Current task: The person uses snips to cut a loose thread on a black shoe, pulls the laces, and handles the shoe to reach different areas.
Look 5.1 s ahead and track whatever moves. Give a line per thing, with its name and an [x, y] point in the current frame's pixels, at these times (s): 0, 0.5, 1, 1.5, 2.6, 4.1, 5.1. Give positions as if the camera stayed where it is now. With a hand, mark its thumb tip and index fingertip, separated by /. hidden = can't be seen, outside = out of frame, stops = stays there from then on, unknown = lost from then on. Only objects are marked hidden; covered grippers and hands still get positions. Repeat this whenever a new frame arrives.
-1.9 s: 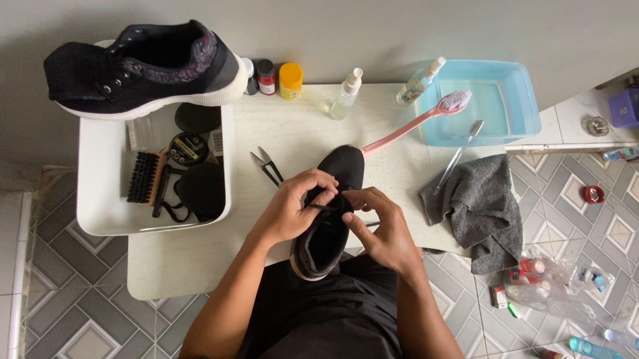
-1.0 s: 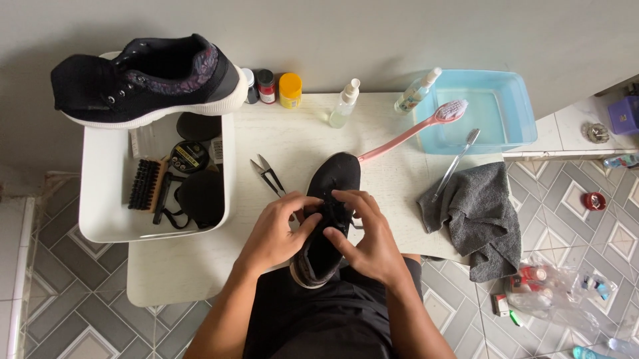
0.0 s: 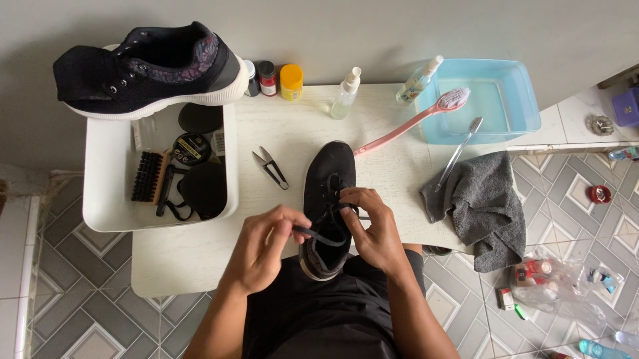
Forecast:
plain black shoe: [326, 210] [330, 210] [330, 211] [331, 209] [330, 209] [328, 210] [339, 211]
black shoelace: [324, 237] [352, 205] [338, 207] [352, 200] [324, 206] [315, 151] [396, 203]
left hand: [290, 221]/[308, 228] [337, 232]/[332, 205] [326, 218]/[338, 199] [332, 221]/[328, 198] [314, 216]/[315, 212] [244, 127]/[249, 123] [325, 202]/[323, 212]
right hand: [343, 208]/[339, 204] [363, 205]/[351, 204] [348, 224]/[334, 217] [372, 203]/[363, 190] [339, 209]/[334, 192] [344, 216]/[343, 212] [478, 244]/[513, 224]

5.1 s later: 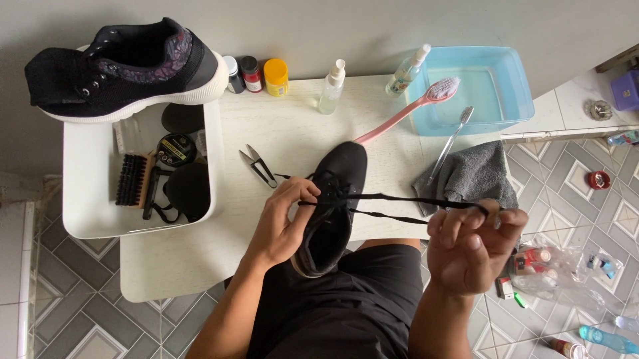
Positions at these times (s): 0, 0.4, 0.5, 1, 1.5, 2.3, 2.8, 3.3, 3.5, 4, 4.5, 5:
black shoelace: [384, 199] [346, 206] [344, 205] [331, 198] [331, 198] [331, 198] [331, 198] [331, 198] [331, 198] [319, 218] [319, 217] [312, 218]
left hand: [313, 201]/[311, 211] [250, 196]/[260, 205] [255, 196]/[267, 186] [304, 211]/[268, 229] [311, 246]/[279, 208] [285, 195]/[273, 158] [315, 207]/[304, 170] [318, 207]/[305, 176] [310, 207]/[304, 178] [292, 202]/[300, 178] [308, 216]/[302, 182] [310, 221]/[301, 183]
right hand: [469, 239]/[504, 218] [520, 276]/[535, 275] [512, 304]/[513, 300] [422, 254]/[420, 247] [376, 197]/[390, 164] [369, 256]/[372, 256] [352, 247]/[357, 245] [329, 225]/[326, 194] [330, 219]/[336, 206] [336, 216]/[345, 217] [334, 214]/[337, 207] [322, 218]/[315, 210]

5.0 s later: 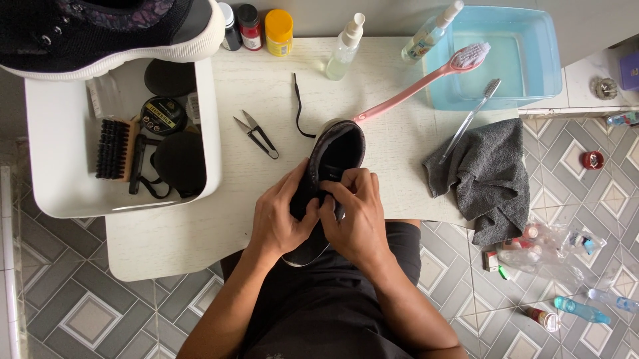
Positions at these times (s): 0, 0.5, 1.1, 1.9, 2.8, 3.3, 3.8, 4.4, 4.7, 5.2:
plain black shoe: [323, 191] [324, 191] [323, 190] [320, 181] [316, 180] [316, 181] [316, 183] [317, 177] stops
black shoelace: [323, 201] [315, 197] [323, 205] [310, 193] [343, 195] [308, 188] [358, 195] [392, 186] [381, 183] [322, 186]
left hand: [316, 201]/[307, 159] [308, 198]/[308, 163] [303, 196]/[304, 160] [297, 186]/[294, 155] [298, 184]/[290, 156] [299, 186]/[294, 154] [300, 187]/[293, 158] [302, 188]/[295, 173] [316, 188]/[322, 176] [319, 189]/[321, 183]
right hand: [329, 198]/[322, 189] [312, 195]/[314, 188] [329, 213]/[334, 218] [303, 199]/[308, 170] [376, 197]/[373, 194] [304, 187]/[305, 180] [412, 203]/[406, 217] [451, 192]/[442, 178] [416, 192]/[413, 188] [324, 180]/[347, 150]

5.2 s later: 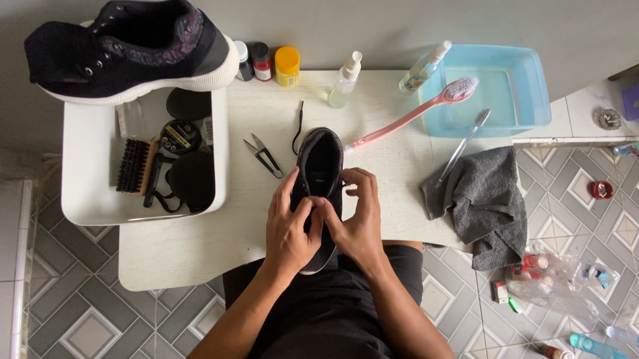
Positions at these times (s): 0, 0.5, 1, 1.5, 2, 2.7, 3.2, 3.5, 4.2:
black shoelace: [316, 204] [305, 233] [321, 219] [325, 219] [300, 243] [324, 213] [306, 243] [302, 245] [314, 226]
left hand: [317, 209]/[318, 203] [287, 244]/[290, 247] [324, 219]/[322, 201] [324, 221]/[323, 219] [272, 282]/[274, 284] [323, 216]/[319, 205] [292, 272]/[288, 279] [262, 309]/[252, 320] [291, 213]/[293, 172]
right hand: [321, 200]/[343, 173] [335, 195]/[335, 176] [326, 222]/[337, 190] [326, 220]/[338, 189] [325, 218]/[339, 189] [325, 220]/[339, 187] [325, 221]/[339, 190] [325, 216]/[339, 188] [347, 204]/[339, 193]

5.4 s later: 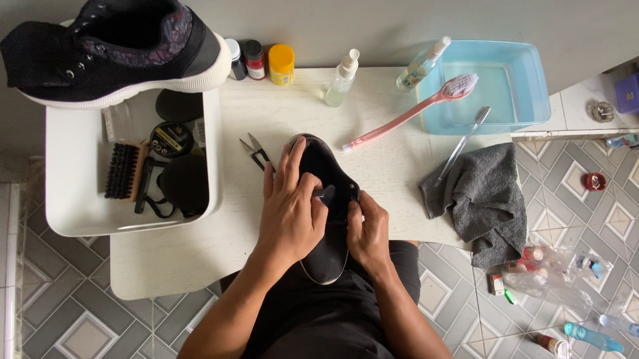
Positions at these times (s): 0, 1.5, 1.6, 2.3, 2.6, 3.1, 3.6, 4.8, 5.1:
left hand: [316, 199]/[319, 196] [323, 195]/[323, 184] [322, 186]/[320, 185] [333, 205]/[328, 207] [334, 239]/[309, 239] [304, 228]/[300, 210] [317, 241]/[310, 202] [306, 204]/[318, 191] [299, 200]/[319, 189]
right hand: [358, 202]/[345, 208] [352, 204]/[341, 193] [351, 203]/[340, 192] [353, 203]/[340, 191] [351, 204]/[338, 193] [355, 204]/[341, 193] [353, 200]/[339, 191] [322, 230]/[318, 227] [339, 226]/[332, 225]

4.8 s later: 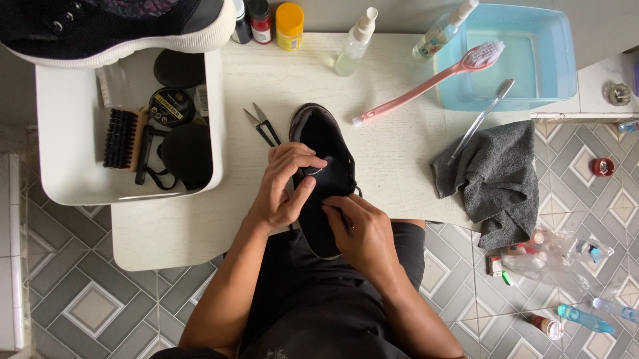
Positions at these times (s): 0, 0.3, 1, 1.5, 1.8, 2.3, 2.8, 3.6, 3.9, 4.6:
black shoelace: [351, 195] [347, 202] [350, 193] [386, 188] [377, 183] [359, 183] [409, 199] [389, 176] stops
left hand: [312, 180]/[325, 166] [306, 175]/[326, 164] [315, 180]/[327, 163] [312, 178]/[326, 162] [313, 176]/[326, 162] [311, 177]/[327, 164] [303, 178]/[320, 167] [311, 177]/[321, 165] [313, 178]/[326, 166] [330, 176]/[332, 162]
right hand: [328, 207]/[325, 204] [346, 204]/[339, 202] [328, 194]/[330, 189] [431, 187]/[422, 186] [352, 197]/[356, 182] [336, 190]/[335, 186] [500, 176]/[502, 175] [598, 258]/[574, 269] unknown

